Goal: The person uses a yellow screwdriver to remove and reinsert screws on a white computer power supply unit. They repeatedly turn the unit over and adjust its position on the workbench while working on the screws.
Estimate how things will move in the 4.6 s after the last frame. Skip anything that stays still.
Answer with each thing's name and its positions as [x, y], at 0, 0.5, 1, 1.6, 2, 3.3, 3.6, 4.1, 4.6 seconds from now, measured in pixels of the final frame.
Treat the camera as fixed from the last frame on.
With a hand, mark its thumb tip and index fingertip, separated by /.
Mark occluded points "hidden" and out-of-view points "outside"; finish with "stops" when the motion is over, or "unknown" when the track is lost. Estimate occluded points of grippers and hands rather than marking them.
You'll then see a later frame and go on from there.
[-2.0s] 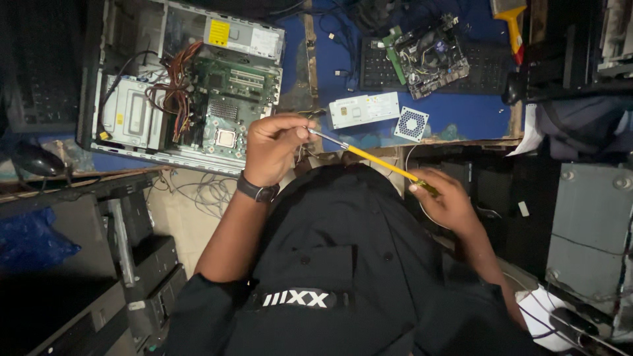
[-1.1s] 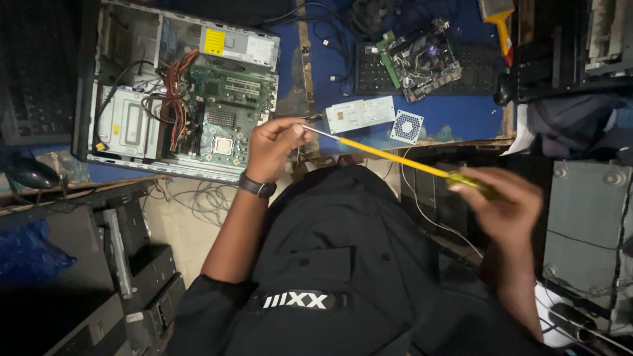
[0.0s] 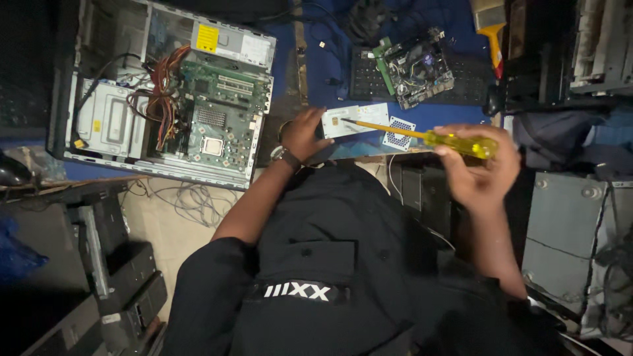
yellow screwdriver: [420, 135] [396, 132] [390, 130] [391, 128] [390, 128] [431, 136] [433, 138] [444, 147] [450, 147]
left hand: [331, 142]/[324, 108] [330, 141]/[325, 112] [331, 142]/[325, 114] [332, 141]/[326, 113] [332, 142]/[326, 113] [316, 128]/[326, 128] [317, 129]/[327, 126] [320, 146]/[324, 138] [316, 151]/[322, 132]
right hand: [442, 145]/[465, 137] [411, 139]/[430, 127] [404, 136]/[421, 121] [407, 134]/[425, 119] [408, 134]/[426, 119] [474, 142]/[498, 133] [479, 145]/[502, 133] [494, 151]/[515, 142] [507, 148]/[528, 141]

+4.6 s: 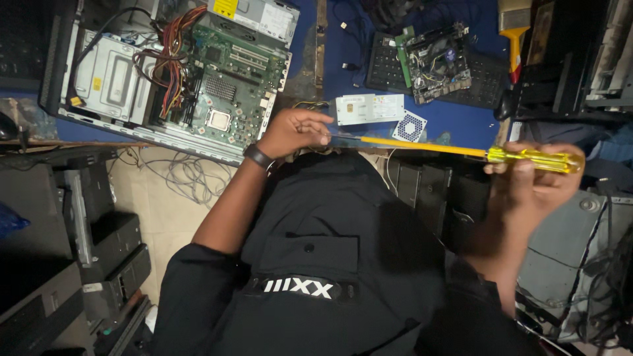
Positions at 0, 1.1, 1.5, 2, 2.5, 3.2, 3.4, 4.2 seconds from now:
yellow screwdriver: [465, 151] [439, 133] [425, 130] [421, 127] [411, 133] [363, 116] [354, 115] [370, 115]
left hand: [323, 140]/[332, 121] [339, 132]/[340, 99] stops
right hand: [523, 159]/[543, 155] [480, 139]/[501, 132] [460, 135]/[481, 129] [453, 132]/[474, 124] [426, 137]/[452, 130] [393, 119]/[406, 117] [388, 107]/[386, 98] [392, 124]/[406, 99]

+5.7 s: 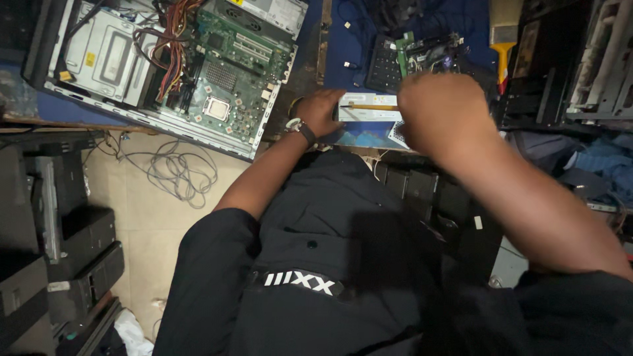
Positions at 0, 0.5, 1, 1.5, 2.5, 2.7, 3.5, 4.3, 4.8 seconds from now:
yellow screwdriver: [386, 108] [376, 113] [365, 108] [403, 115] [371, 135] [372, 136] [383, 145] [381, 130] [398, 149]
white power supply unit: [371, 109] [367, 108] [359, 108] [381, 99] stops
left hand: [343, 124]/[345, 91] [341, 123]/[343, 90] [340, 124]/[340, 91] [320, 101]/[316, 82] [382, 133]/[384, 134] [384, 134]/[385, 135] [395, 151]/[400, 145] [407, 118]/[408, 122] [365, 65]/[368, 63]
right hand: [412, 119]/[420, 112] [406, 136]/[410, 127] [400, 117]/[403, 119] [434, 148]/[440, 142] [467, 134]/[469, 135] [468, 134]/[469, 136] [421, 148]/[423, 142] [389, 158]/[380, 151] [411, 180]/[408, 180]

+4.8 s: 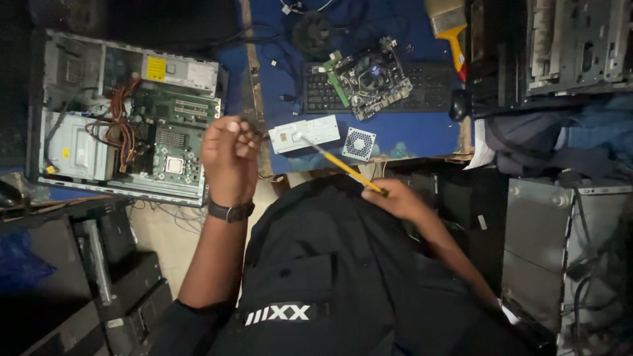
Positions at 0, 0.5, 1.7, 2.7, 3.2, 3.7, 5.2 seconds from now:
yellow screwdriver: [346, 168] [365, 166] [339, 164] [393, 146] [373, 108] [367, 106] [369, 110]
left hand: [235, 123]/[236, 121] [278, 132]/[285, 128] [269, 119]/[272, 113] [350, 145]/[365, 126] [342, 118]/[349, 108] [338, 120]/[345, 110] [355, 123]/[360, 111]
right hand: [365, 196]/[366, 195] [376, 195]/[374, 195] [389, 212]/[388, 195] [417, 171]/[422, 150] [379, 122]/[372, 90] [370, 119]/[363, 88] [375, 124]/[382, 108]

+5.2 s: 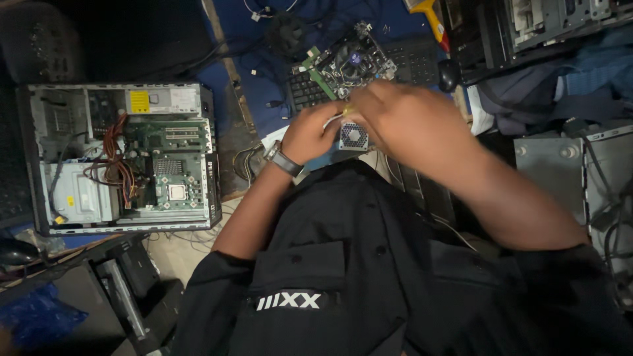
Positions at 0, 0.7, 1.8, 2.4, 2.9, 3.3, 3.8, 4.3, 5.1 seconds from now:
yellow screwdriver: [348, 112] [351, 111] hidden [345, 117] [363, 117] [360, 123] [353, 132] [350, 130] [355, 128]
left hand: [343, 123]/[346, 110] [340, 126]/[353, 118] [294, 151]/[288, 124] [298, 162]/[281, 127] [286, 175]/[280, 156] [288, 170]/[284, 161] [283, 167]/[279, 133] [280, 161]/[272, 140] [300, 160]/[278, 129]
right hand: [356, 124]/[361, 107] [352, 114]/[374, 110] [353, 126]/[357, 126] [376, 118]/[393, 108] [393, 161]/[399, 151] [384, 170]/[388, 163] stops

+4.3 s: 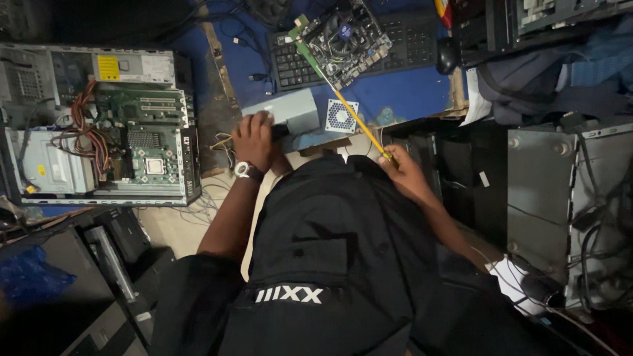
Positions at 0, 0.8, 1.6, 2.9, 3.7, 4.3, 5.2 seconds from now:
yellow screwdriver: [351, 113] [356, 110] [316, 110] [327, 143] [299, 132] [355, 153] [356, 152]
white power supply unit: [284, 115] [294, 124] [304, 120] stops
left hand: [277, 142]/[269, 118] [298, 142]/[275, 107] [321, 114]/[327, 114] [354, 141]/[357, 136] [309, 129]/[310, 129] [256, 118]/[253, 111] [286, 125]/[289, 112]
right hand: [381, 161]/[383, 154] [383, 158]/[385, 150] [445, 92]/[453, 83] [366, 136]/[364, 131] [333, 171]/[337, 170] [381, 186]/[380, 185] [382, 186]/[382, 186]

